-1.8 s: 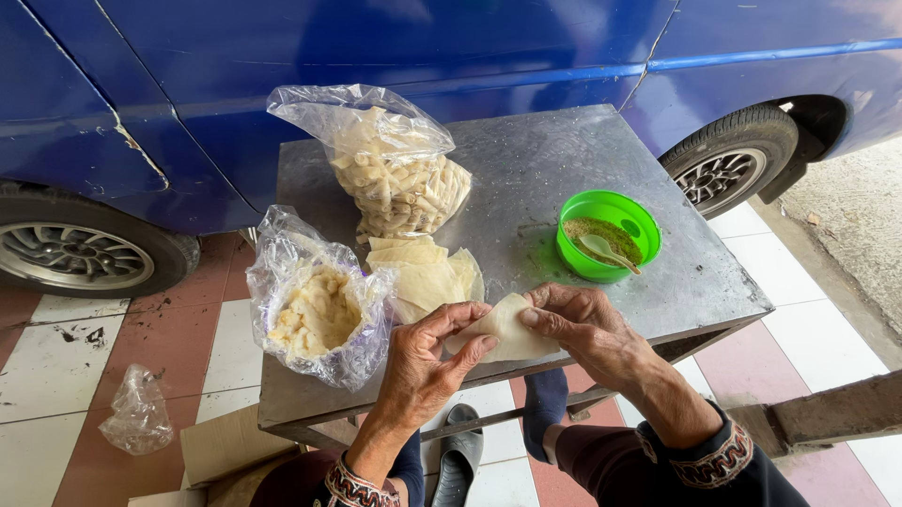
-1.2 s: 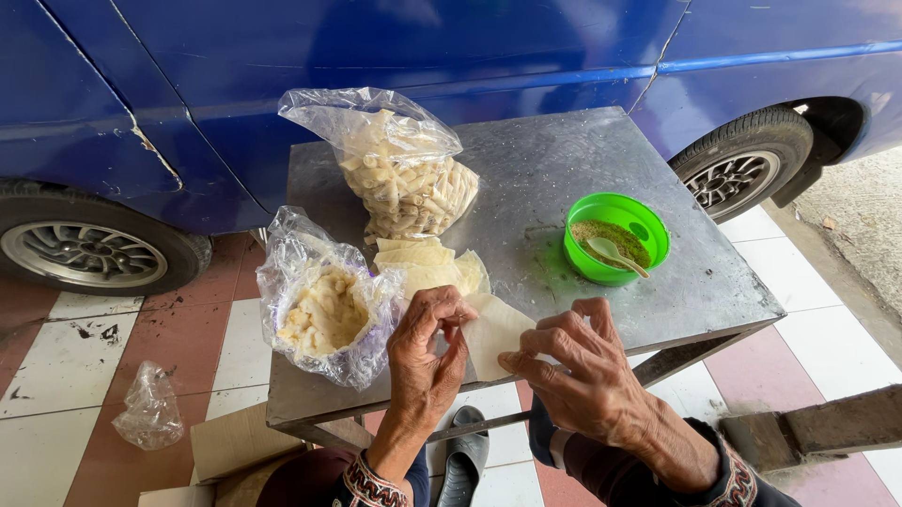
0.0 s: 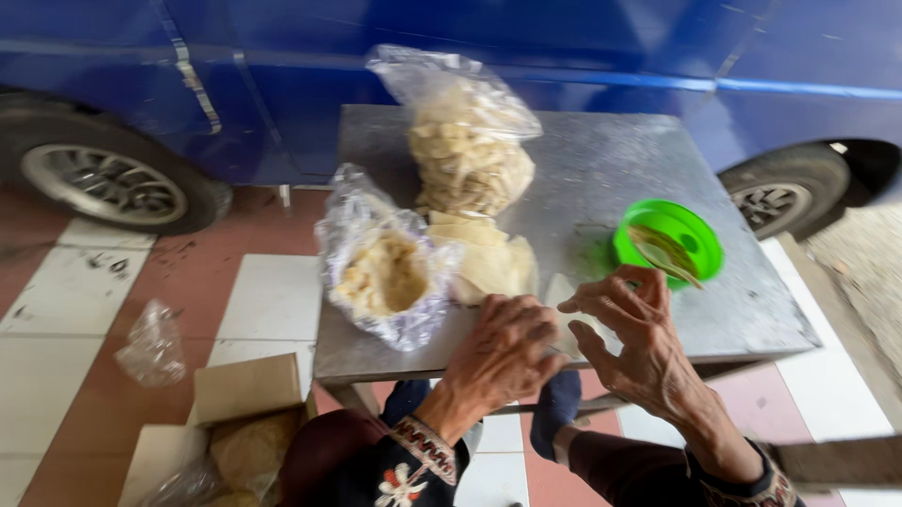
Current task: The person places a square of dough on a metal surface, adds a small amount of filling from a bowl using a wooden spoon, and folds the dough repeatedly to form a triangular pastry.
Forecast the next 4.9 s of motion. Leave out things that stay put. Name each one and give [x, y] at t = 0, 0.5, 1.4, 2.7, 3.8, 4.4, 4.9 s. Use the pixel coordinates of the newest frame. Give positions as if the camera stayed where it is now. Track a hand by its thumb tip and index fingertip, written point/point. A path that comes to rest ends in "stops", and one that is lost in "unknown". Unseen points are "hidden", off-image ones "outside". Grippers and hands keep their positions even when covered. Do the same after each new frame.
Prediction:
left hand: [562, 355]/[548, 332] [569, 365]/[554, 309] [564, 374]/[558, 334] stops
right hand: [573, 331]/[565, 308] [402, 331]/[389, 309] [593, 304]/[578, 286] [602, 306]/[577, 295] [599, 310]/[588, 310] [618, 317]/[595, 303] [605, 314]/[564, 296]

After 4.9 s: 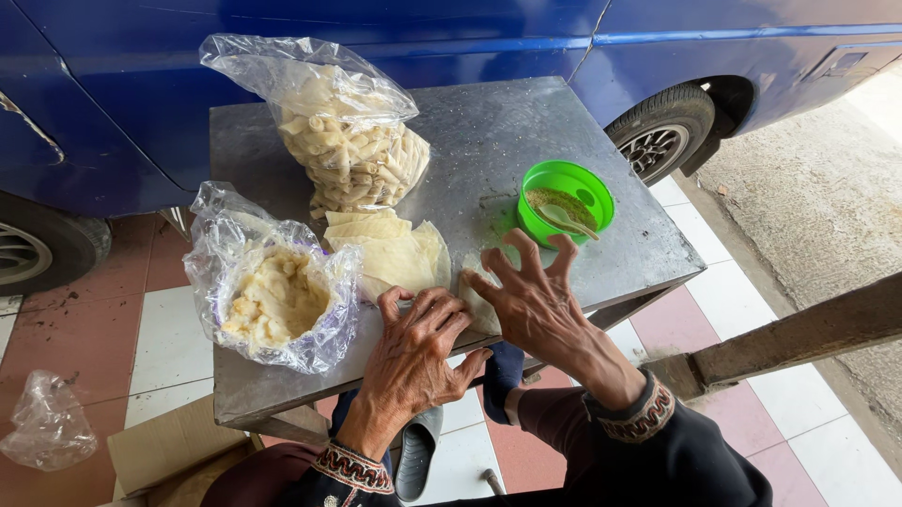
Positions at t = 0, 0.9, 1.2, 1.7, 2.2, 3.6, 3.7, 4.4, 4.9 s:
small wooden spoon: [565, 220] [579, 208] [563, 206] [583, 224] [527, 297] [564, 221] stops
left hand: [484, 357]/[467, 326] [475, 346]/[468, 308] [476, 346]/[464, 301] [478, 345]/[466, 300] [469, 336]/[454, 297] [465, 338]/[457, 309] [467, 338]/[454, 309] [466, 340]/[448, 312] [458, 339]/[449, 316]
right hand: [510, 287]/[467, 279] [598, 217]/[598, 205] [585, 210]/[582, 204] [638, 239]/[630, 229] [572, 300]/[563, 286] [600, 247]/[617, 213] [561, 307]/[558, 292] [509, 325]/[498, 313] [503, 323]/[497, 320]

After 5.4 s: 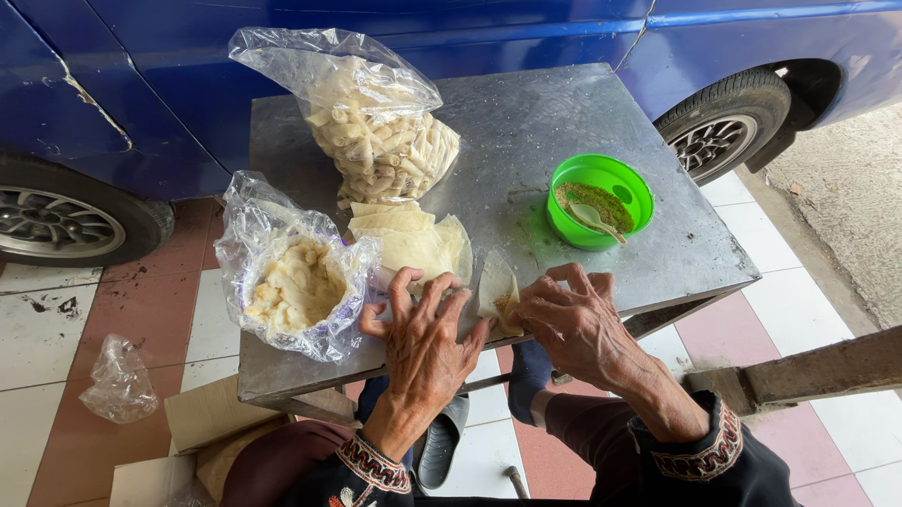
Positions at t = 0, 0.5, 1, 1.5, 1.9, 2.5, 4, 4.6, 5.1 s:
left hand: [481, 327]/[464, 298] [489, 321]/[486, 301] [486, 327]/[479, 305] [488, 313]/[486, 292] [494, 322]/[495, 290] [501, 346]/[496, 301] [493, 300]/[501, 278] [496, 305]/[493, 301] [495, 299]/[492, 290]
right hand: [524, 326]/[514, 320] [524, 326]/[517, 321] [526, 328]/[518, 319] [526, 328]/[514, 319] [528, 333]/[509, 317] [517, 338]/[513, 321] [526, 304]/[511, 291] [517, 311]/[510, 296] [517, 299]/[520, 286]

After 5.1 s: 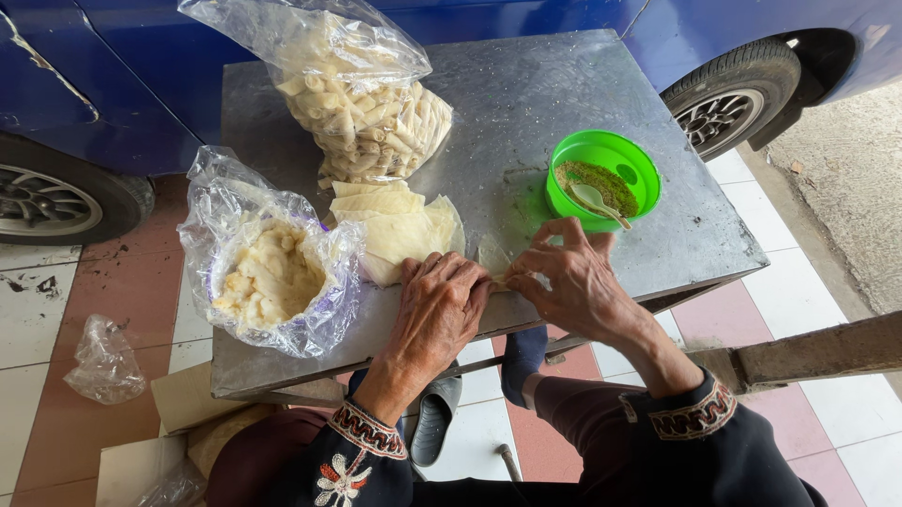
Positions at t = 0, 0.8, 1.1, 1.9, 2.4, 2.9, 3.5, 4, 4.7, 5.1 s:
thin triangular dough wrapper: [496, 268] [493, 266] [491, 264] [496, 268] [494, 265] [495, 265] [494, 263] [491, 261] [489, 257] [484, 252]
left hand: [488, 288]/[484, 279] [491, 297]/[490, 281] [486, 290]/[487, 279] [488, 285]/[490, 272] [490, 280]/[489, 267] [483, 277]/[485, 266] [479, 276]/[484, 265] [479, 273]/[482, 262] [478, 273]/[481, 259] [473, 269]/[478, 251]
right hand: [512, 288]/[515, 273] [506, 283]/[506, 270] [503, 296]/[502, 277] [498, 273]/[510, 260] [513, 278]/[495, 268] [505, 269]/[509, 252] [512, 278]/[495, 256] [504, 267]/[499, 257] [512, 264]/[491, 251] [503, 263]/[488, 238]

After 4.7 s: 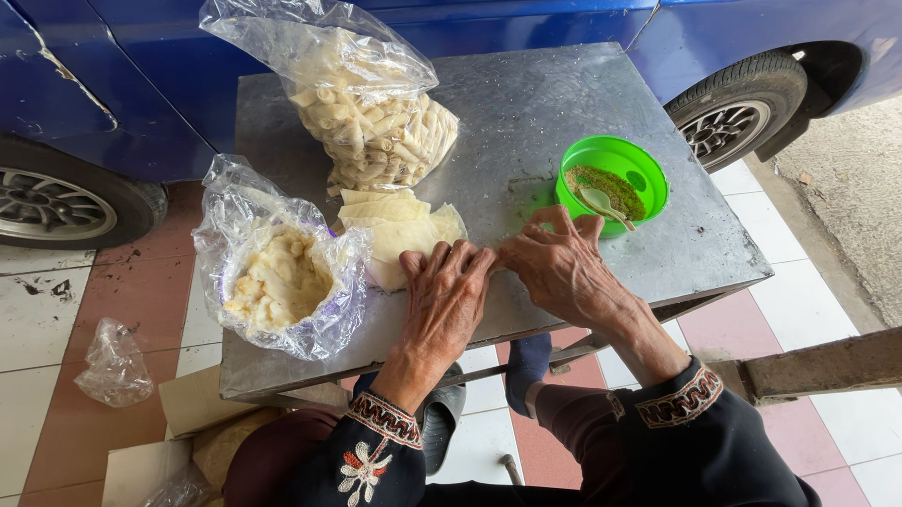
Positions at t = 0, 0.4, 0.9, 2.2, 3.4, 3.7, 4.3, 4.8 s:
thin triangular dough wrapper: [498, 261] [492, 255] [489, 252] [481, 241] [362, 57] hidden hidden hidden
thin triangular dough wrapper: hidden hidden hidden hidden hidden hidden [425, 239] [464, 288]
left hand: [487, 276]/[489, 262] [481, 272]/[487, 254] [470, 284]/[476, 252] [449, 291]/[433, 246] [451, 321]/[442, 289] [395, 312]/[399, 269] [377, 313]/[379, 292] [450, 310]/[428, 261]
right hand: [520, 267]/[499, 255] [511, 266]/[496, 242] [518, 272]/[495, 247] [489, 256]/[489, 241] [360, 110]/[363, 47] [417, 146]/[425, 125] [441, 229]/[446, 228] [496, 261]/[480, 277]

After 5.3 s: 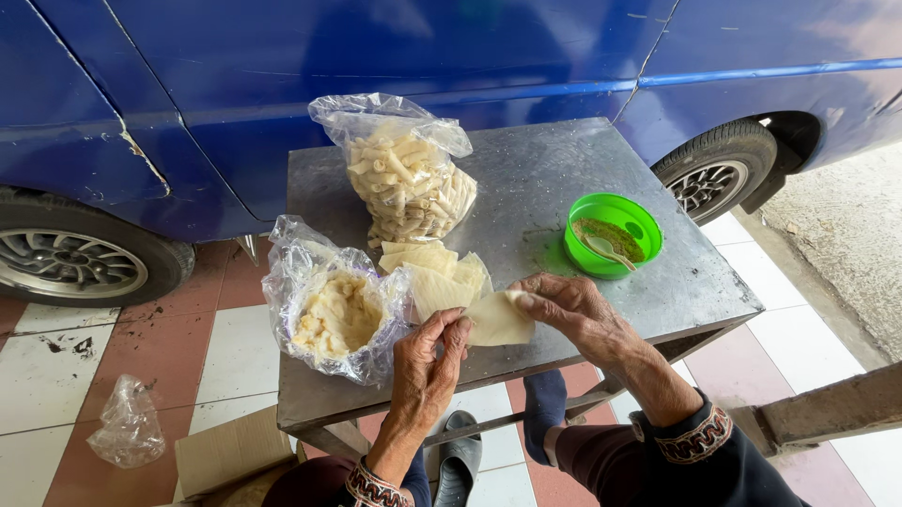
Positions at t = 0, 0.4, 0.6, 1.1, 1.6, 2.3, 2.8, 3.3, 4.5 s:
thin triangular dough wrapper: [499, 320] [506, 316] [512, 323] [522, 310] [537, 295] [546, 266] [514, 309] [508, 302] [508, 302]
thin pale dough wrapper: hidden hidden hidden [471, 311] [457, 297] [475, 303] [457, 289] stops
left hand: [470, 324]/[470, 314] [473, 322]/[469, 315] [509, 357]/[474, 309] [464, 322]/[475, 318] [458, 309]/[409, 257] [494, 335]/[478, 301] [458, 313]/[460, 278] [516, 374]/[506, 352] [513, 384]/[486, 368]
right hand: [523, 303]/[511, 305] [531, 306]/[513, 311] [510, 331]/[505, 325] [536, 306]/[516, 313] [555, 301]/[536, 293] [559, 285]/[547, 272] [540, 360]/[512, 328] [562, 343]/[535, 319] [369, 361]/[353, 330]

